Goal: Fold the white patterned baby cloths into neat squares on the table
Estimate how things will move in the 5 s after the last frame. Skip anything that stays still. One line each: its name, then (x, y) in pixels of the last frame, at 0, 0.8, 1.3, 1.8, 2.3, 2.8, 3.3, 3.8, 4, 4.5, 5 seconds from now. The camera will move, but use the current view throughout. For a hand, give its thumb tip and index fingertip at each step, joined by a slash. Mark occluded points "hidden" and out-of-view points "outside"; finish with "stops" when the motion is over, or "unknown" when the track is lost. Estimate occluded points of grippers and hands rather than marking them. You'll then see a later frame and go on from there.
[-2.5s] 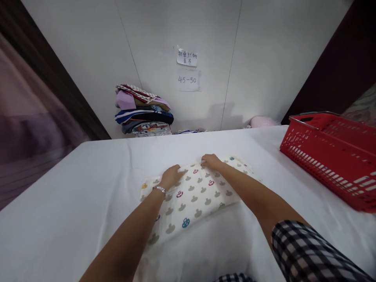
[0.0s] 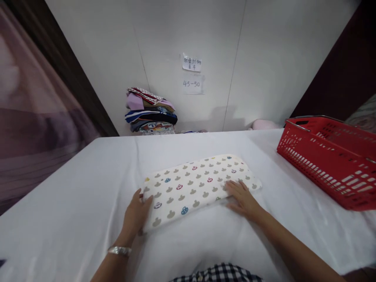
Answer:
white baby cloth with mushroom pattern: (197, 186) (199, 182) (203, 181) (200, 180) (200, 180) (198, 181) (197, 184) (198, 184) (198, 185) (191, 195) (190, 194)
left hand: (151, 194)/(141, 188) (158, 199)/(145, 195) (160, 187)/(154, 185) (156, 183)/(159, 189) (157, 190)/(159, 188) (155, 185)/(156, 189) (154, 189)/(153, 192) (155, 189)/(153, 192) (155, 188)/(152, 192) (140, 185)/(138, 187) (141, 188)/(139, 188)
right hand: (229, 199)/(225, 183) (217, 174)/(212, 167) (180, 221)/(176, 206) (177, 239)/(168, 225) (181, 237)/(171, 227) (179, 241)/(171, 227) (176, 249)/(169, 237) (185, 186)/(188, 174) (187, 186)/(189, 176) (195, 192)/(200, 179) (223, 189)/(223, 178)

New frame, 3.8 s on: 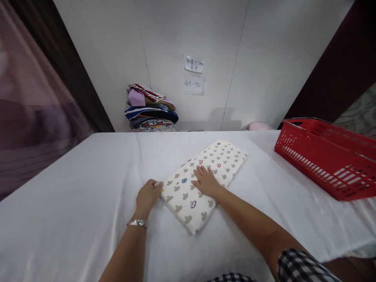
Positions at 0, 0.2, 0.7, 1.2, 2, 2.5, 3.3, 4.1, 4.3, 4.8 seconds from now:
white baby cloth with mushroom pattern: (204, 178) (203, 179) (197, 189) (196, 189) (195, 189) (195, 189) (195, 192) stops
left hand: (161, 183)/(158, 187) (161, 183)/(158, 187) (146, 179)/(143, 181) (146, 182)/(143, 183) (196, 218)/(201, 204) (195, 217)/(204, 213) (195, 224)/(203, 220) stops
right hand: (192, 180)/(193, 169) (194, 180)/(194, 171) (202, 186)/(205, 174) (228, 183)/(227, 174) (243, 161)/(244, 161) (243, 160)/(244, 161) (242, 160)/(244, 162) (230, 151)/(232, 155) (229, 151)/(232, 155) (223, 147)/(226, 152)

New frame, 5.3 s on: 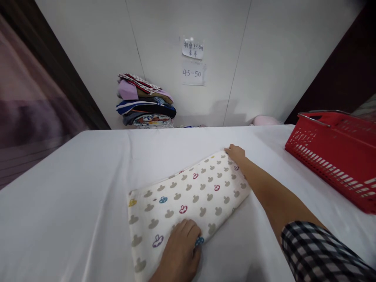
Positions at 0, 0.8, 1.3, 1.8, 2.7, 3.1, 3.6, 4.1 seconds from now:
left hand: (194, 246)/(200, 242) (196, 243)/(198, 237) (198, 172)/(198, 169) (237, 218)/(231, 207) (241, 212)/(238, 207) (230, 193)/(224, 180) (230, 185)/(224, 173) (224, 178)/(219, 167)
right hand: (226, 149)/(230, 149) (226, 153)/(224, 150) (251, 163)/(251, 162) (254, 167)/(253, 168) (255, 168)/(254, 162) (259, 170)/(255, 161) (250, 164)/(248, 158) (245, 163)/(243, 156)

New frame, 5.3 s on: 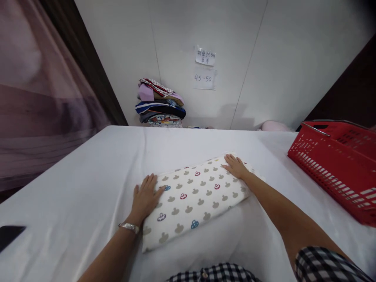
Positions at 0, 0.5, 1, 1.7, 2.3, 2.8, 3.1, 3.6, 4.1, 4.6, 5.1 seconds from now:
white baby cloth with mushroom pattern: (196, 196) (196, 197) (196, 196) (195, 195) (195, 194) (195, 194) (195, 194) (195, 194) (196, 193) (194, 190) (191, 181)
left hand: (162, 186)/(158, 176) (159, 185)/(158, 177) (158, 180)/(161, 179) (156, 179)/(159, 175) (171, 183)/(171, 174) (170, 183)/(171, 173) (171, 183)/(171, 173) (170, 182)/(170, 173) (154, 177)/(148, 172) (153, 167)/(151, 167) (153, 165)/(145, 164)
right hand: (224, 166)/(224, 158) (199, 168)/(197, 169) (201, 169)/(199, 168) (199, 165)/(196, 164) (200, 165)/(198, 158) (205, 165)/(205, 157) (228, 169)/(230, 161) (240, 171)/(242, 165) unknown

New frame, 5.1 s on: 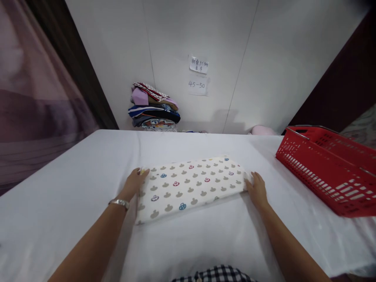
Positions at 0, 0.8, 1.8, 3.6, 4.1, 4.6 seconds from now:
white baby cloth with mushroom pattern: (189, 184) (194, 185) (195, 185) (232, 173) (229, 171) (224, 174)
left hand: (149, 170)/(140, 169) (147, 200)/(138, 195) (146, 221)/(138, 230) (236, 178)/(230, 167) (240, 185)/(235, 176) unknown
right hand: (247, 180)/(250, 173) (193, 197)/(191, 187) (173, 220)/(170, 202) unknown

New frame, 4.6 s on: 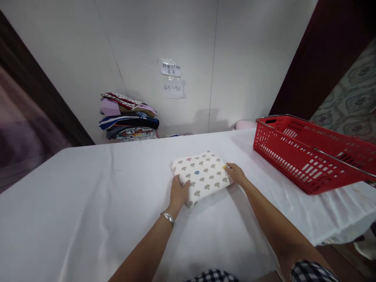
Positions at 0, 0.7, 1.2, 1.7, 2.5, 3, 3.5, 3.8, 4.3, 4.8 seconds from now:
white baby cloth with mushroom pattern: (201, 175) (178, 193) (173, 191) (174, 189) stops
right hand: (225, 169)/(224, 165) (204, 203)/(198, 200) (190, 194)/(186, 187) (207, 181)/(207, 182) (209, 178)/(209, 174) (207, 173)/(207, 171) (211, 174)/(212, 177) (205, 181)/(209, 187) (209, 184)/(211, 188) (207, 184)/(208, 174)

